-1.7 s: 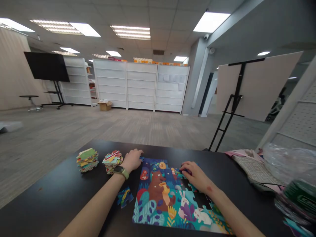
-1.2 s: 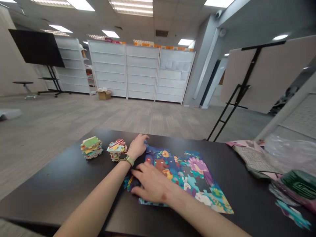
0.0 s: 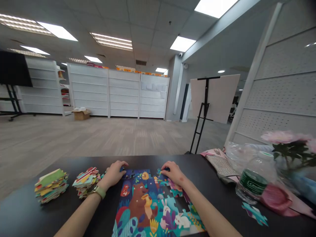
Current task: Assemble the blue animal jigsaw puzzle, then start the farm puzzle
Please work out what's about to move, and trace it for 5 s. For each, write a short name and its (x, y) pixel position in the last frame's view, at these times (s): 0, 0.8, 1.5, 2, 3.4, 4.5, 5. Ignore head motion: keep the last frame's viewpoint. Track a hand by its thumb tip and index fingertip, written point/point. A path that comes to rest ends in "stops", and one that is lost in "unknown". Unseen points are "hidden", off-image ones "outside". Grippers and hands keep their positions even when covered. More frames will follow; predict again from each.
dark blue edge puzzle piece: (128, 173) (131, 172) (153, 171) (156, 168) hidden hidden hidden
teal and blue puzzle piece: (105, 174) (105, 174) (105, 174) (105, 174) (105, 174) (105, 174) (115, 172)
turquoise and white puzzle piece: (255, 213) (255, 213) (255, 213) (255, 213) (255, 213) (255, 213) (225, 222)
left hand: (124, 172)/(128, 166) (132, 165)/(134, 162) (150, 171)/(150, 170) (148, 185)/(149, 177) (148, 186)/(149, 178) (148, 185)/(152, 175) (124, 171)/(122, 163)
right hand: (162, 172)/(162, 171) (163, 165)/(162, 169) (153, 172)/(153, 169) (160, 170)/(156, 163) (157, 173)/(151, 172) (241, 227)/(237, 212) outside/(230, 232)

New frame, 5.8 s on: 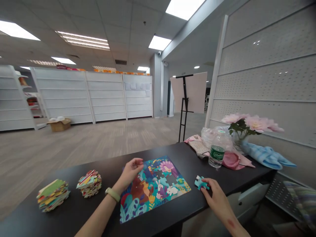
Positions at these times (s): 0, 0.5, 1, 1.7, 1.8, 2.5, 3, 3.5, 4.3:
teal and blue puzzle piece: (141, 174) (149, 182) (147, 173) (158, 171) hidden hidden hidden hidden hidden
turquoise and white puzzle piece: (201, 183) (200, 183) (162, 179) (170, 183) (171, 183) (180, 188) (172, 177) hidden hidden
left hand: (142, 164)/(141, 160) (149, 194)/(153, 179) (151, 174)/(147, 175) (156, 187)/(161, 176) (156, 186)/(161, 178) (155, 188)/(162, 179) (156, 188)/(162, 179) (158, 187)/(161, 181) (174, 211)/(166, 193)
right hand: (203, 186)/(201, 181) (203, 186)/(200, 182) (166, 180)/(163, 175) (161, 169)/(159, 169) (162, 169)/(160, 169) (181, 191)/(176, 184) (176, 182)/(171, 182) (175, 187)/(172, 186) (174, 192)/(169, 182)

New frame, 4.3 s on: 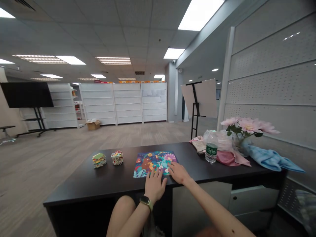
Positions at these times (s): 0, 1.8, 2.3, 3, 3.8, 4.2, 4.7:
blue animal jigsaw puzzle: (156, 164) (183, 157) (184, 154) stops
pile of red and yellow farm puzzle pieces: (117, 158) (119, 156) (137, 156) (147, 159) stops
left hand: (167, 178)/(164, 170) (123, 153)/(118, 146) (139, 155)/(138, 148) (143, 152)/(145, 149) (144, 154)/(145, 148) (143, 152)/(144, 146) (141, 167)/(145, 153)
right hand: (169, 169)/(167, 165) (181, 171)/(180, 165) (166, 156)/(165, 152) (151, 149)/(149, 149) (149, 161)/(148, 153) (148, 166)/(146, 151) (155, 156)/(149, 153)

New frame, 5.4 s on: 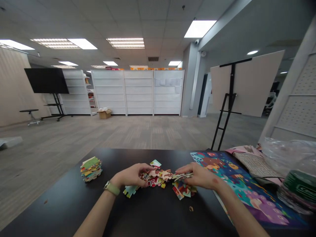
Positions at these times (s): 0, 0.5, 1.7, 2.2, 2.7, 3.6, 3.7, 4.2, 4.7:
pale mint puzzle piece: hidden hidden (157, 180) (157, 180) (156, 174) (166, 190) (167, 205) (167, 214) (165, 207)
left hand: (145, 186)/(156, 171) (148, 201)/(158, 171) (157, 169)/(159, 169) (151, 171)/(151, 170) (156, 182)/(159, 168) (167, 191)/(166, 186) (168, 205)/(169, 197) (148, 164)/(150, 164) (145, 186)/(147, 180)
right hand: (187, 182)/(174, 176) (172, 181)/(166, 169) (166, 190)/(161, 169) (176, 179)/(169, 167) (178, 177)/(170, 169) (174, 184)/(169, 179) (174, 183)/(169, 178) (164, 195)/(165, 190) (165, 211)/(159, 199)

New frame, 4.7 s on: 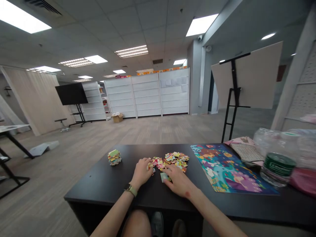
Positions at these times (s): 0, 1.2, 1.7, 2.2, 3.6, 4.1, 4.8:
pale mint puzzle piece: (165, 177) (174, 174) (170, 171) stops
yellow-green puzzle piece: hidden (151, 181) (144, 179) (140, 171) stops
red barn puzzle piece: hidden hidden (155, 164) hidden (144, 171) (146, 180) (149, 186)
brown and orange puzzle piece: hidden (160, 181) (160, 181) (161, 181) (152, 186) (166, 182) (166, 182)
left hand: (151, 166)/(153, 163) (155, 186)/(158, 176) (139, 181)/(147, 178) (160, 190)/(157, 185) (144, 169)/(144, 169) (145, 179)/(144, 180) (140, 185)/(145, 172)
right hand: (164, 179)/(161, 172) (179, 175)/(176, 173) (175, 151)/(169, 151) (157, 168)/(152, 166) (153, 188)/(152, 179) (178, 172)/(177, 163) (155, 179)/(153, 169)

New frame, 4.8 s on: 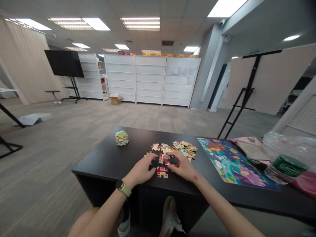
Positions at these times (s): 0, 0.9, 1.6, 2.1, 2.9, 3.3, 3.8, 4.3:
yellow-green puzzle piece: (151, 155) (151, 155) (151, 155) (150, 155) (150, 156) (144, 154) stops
red barn puzzle piece: (162, 171) (163, 167) (164, 166) (161, 160) stops
brown and orange puzzle piece: (174, 168) (174, 168) (174, 168) (174, 168) (176, 168) (171, 170) (167, 172) (167, 173)
purple and orange puzzle piece: (164, 159) (164, 180) (164, 178) (161, 170) (161, 170) (161, 170) (161, 170) hidden
left hand: (154, 169)/(159, 157) (161, 174)/(165, 169) (160, 173)/(166, 174) (158, 161)/(162, 160) (149, 158)/(152, 151) (147, 158)/(150, 153) (160, 176)/(167, 170) (159, 174)/(166, 174)
right hand: (170, 165)/(168, 156) (172, 188)/(166, 175) (174, 184)/(166, 177) (179, 173)/(174, 162) (181, 171)/(175, 163) (177, 174)/(169, 172) (176, 177)/(169, 175) (176, 177)/(169, 175)

